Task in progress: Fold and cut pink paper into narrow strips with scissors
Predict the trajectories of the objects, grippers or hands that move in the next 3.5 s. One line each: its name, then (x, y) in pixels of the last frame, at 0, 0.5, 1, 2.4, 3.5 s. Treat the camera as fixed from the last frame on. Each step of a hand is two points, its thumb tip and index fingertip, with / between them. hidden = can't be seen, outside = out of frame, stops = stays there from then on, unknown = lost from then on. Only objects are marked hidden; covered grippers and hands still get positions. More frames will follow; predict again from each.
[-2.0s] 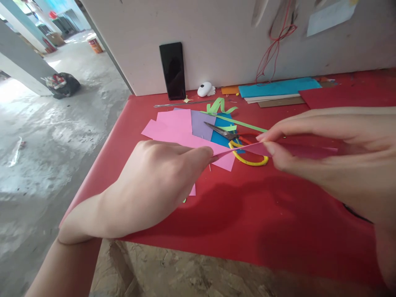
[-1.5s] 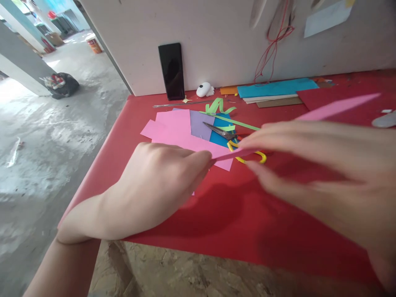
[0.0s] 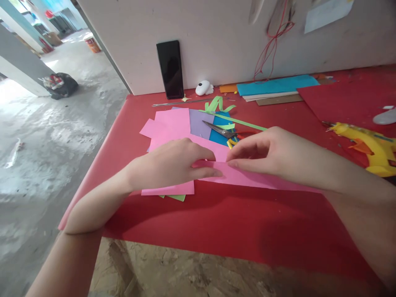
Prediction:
folded pink paper strip: (238, 176) (231, 175) (227, 159) (230, 186) (226, 172)
left hand: (216, 168)/(205, 173) (219, 169)/(199, 178) (193, 151)/(157, 163) (214, 181)/(205, 195) (197, 166)/(157, 186)
right hand: (235, 163)/(228, 172) (222, 160)/(220, 167) unknown

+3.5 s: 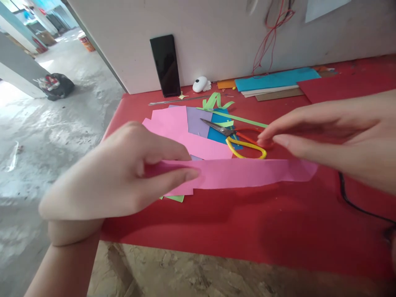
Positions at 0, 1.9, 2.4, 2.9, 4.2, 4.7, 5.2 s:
folded pink paper strip: (223, 174) (228, 178) (196, 144) (226, 132) (239, 142) (254, 157) (222, 166)
left hand: (191, 168)/(150, 191) (209, 170)/(192, 188) (183, 147)/(158, 169) (210, 134)/(174, 150) (241, 166)/(249, 185) (226, 139)/(212, 166) (213, 156)/(200, 167)

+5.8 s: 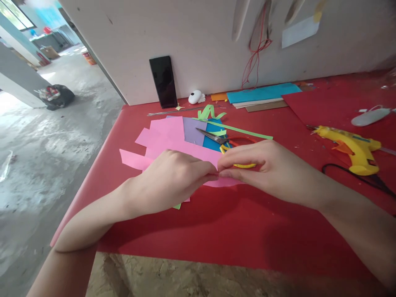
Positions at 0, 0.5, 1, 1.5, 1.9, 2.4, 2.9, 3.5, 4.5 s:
folded pink paper strip: (212, 181) (204, 185) (194, 175) (203, 177) (204, 195) (210, 218) (207, 217) (206, 189) (212, 205)
left hand: (209, 168)/(207, 181) (205, 171)/(206, 178) (187, 160)/(189, 168) (209, 176)/(196, 183) (205, 193)/(192, 202) (204, 209)/(196, 212) (202, 207)/(195, 212) (200, 182)/(189, 188) (198, 194)/(188, 197)
right hand: (213, 171)/(215, 181) (241, 183)/(246, 192) (255, 181)/(262, 189) (212, 181)/(228, 198) (203, 201)/(235, 206) (224, 224)/(249, 237) (236, 237)/(270, 244) (219, 189)/(228, 193) (214, 195)/(246, 201)

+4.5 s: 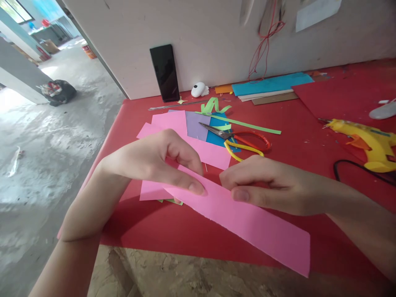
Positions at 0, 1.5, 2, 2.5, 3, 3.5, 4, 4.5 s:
folded pink paper strip: (218, 203) (221, 189) (220, 185) (223, 180) (211, 166) (217, 178) (212, 172) (215, 171)
left hand: (203, 191)/(192, 194) (205, 177)/(190, 173) (203, 170)/(187, 168) (203, 167)/(188, 167) (193, 158)/(185, 162) (215, 171)/(206, 184) (223, 167)/(198, 180) (218, 167)/(199, 177)
right hand: (220, 192)/(255, 199) (234, 173)/(277, 181) (225, 172)/(274, 177) (229, 179)/(286, 177) unknown

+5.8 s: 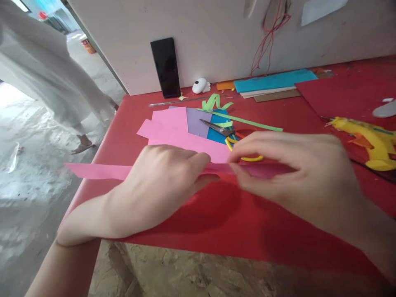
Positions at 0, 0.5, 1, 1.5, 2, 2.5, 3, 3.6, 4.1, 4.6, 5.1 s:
folded pink paper strip: (207, 169) (206, 173) (208, 176) (220, 176) (211, 165) (221, 166) (203, 170) (207, 180) (205, 175) (195, 178) (198, 167)
left hand: (204, 165)/(188, 177) (194, 169)/(193, 192) (199, 169)/(195, 192) unknown
right hand: (240, 156)/(231, 168) (238, 167)/(228, 179) (248, 163)/(241, 175) (253, 160)/(256, 157) (255, 156)/(256, 168) (245, 156)/(247, 170) (240, 160)/(242, 170) (248, 171)/(238, 180) (262, 151)/(251, 159) (243, 166)/(236, 175) (243, 152)/(240, 161)

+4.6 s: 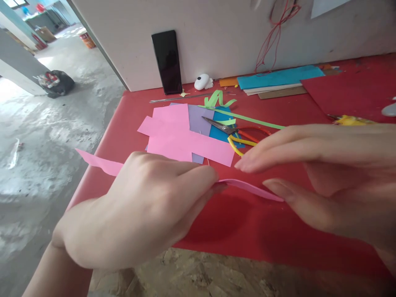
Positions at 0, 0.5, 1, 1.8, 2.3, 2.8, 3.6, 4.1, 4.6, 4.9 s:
folded pink paper strip: (198, 177) (201, 166) (195, 170) (201, 173) (196, 171) (199, 171) (197, 162) (201, 163) (238, 132) (258, 155)
left hand: (203, 180)/(196, 195) (213, 162)/(198, 180) (208, 168)/(199, 185) (209, 166)/(205, 178) (201, 163)/(192, 183) (197, 162)/(194, 178) (205, 154)/(189, 172) (203, 159)/(189, 173) (197, 143)/(184, 157) (205, 161)/(203, 179)
right hand: (251, 166)/(243, 176) (249, 152)/(246, 161) (242, 156)/(239, 161) (247, 157)/(240, 169) (255, 156)/(262, 151) (248, 155)/(239, 156) (268, 130)/(271, 140) unknown

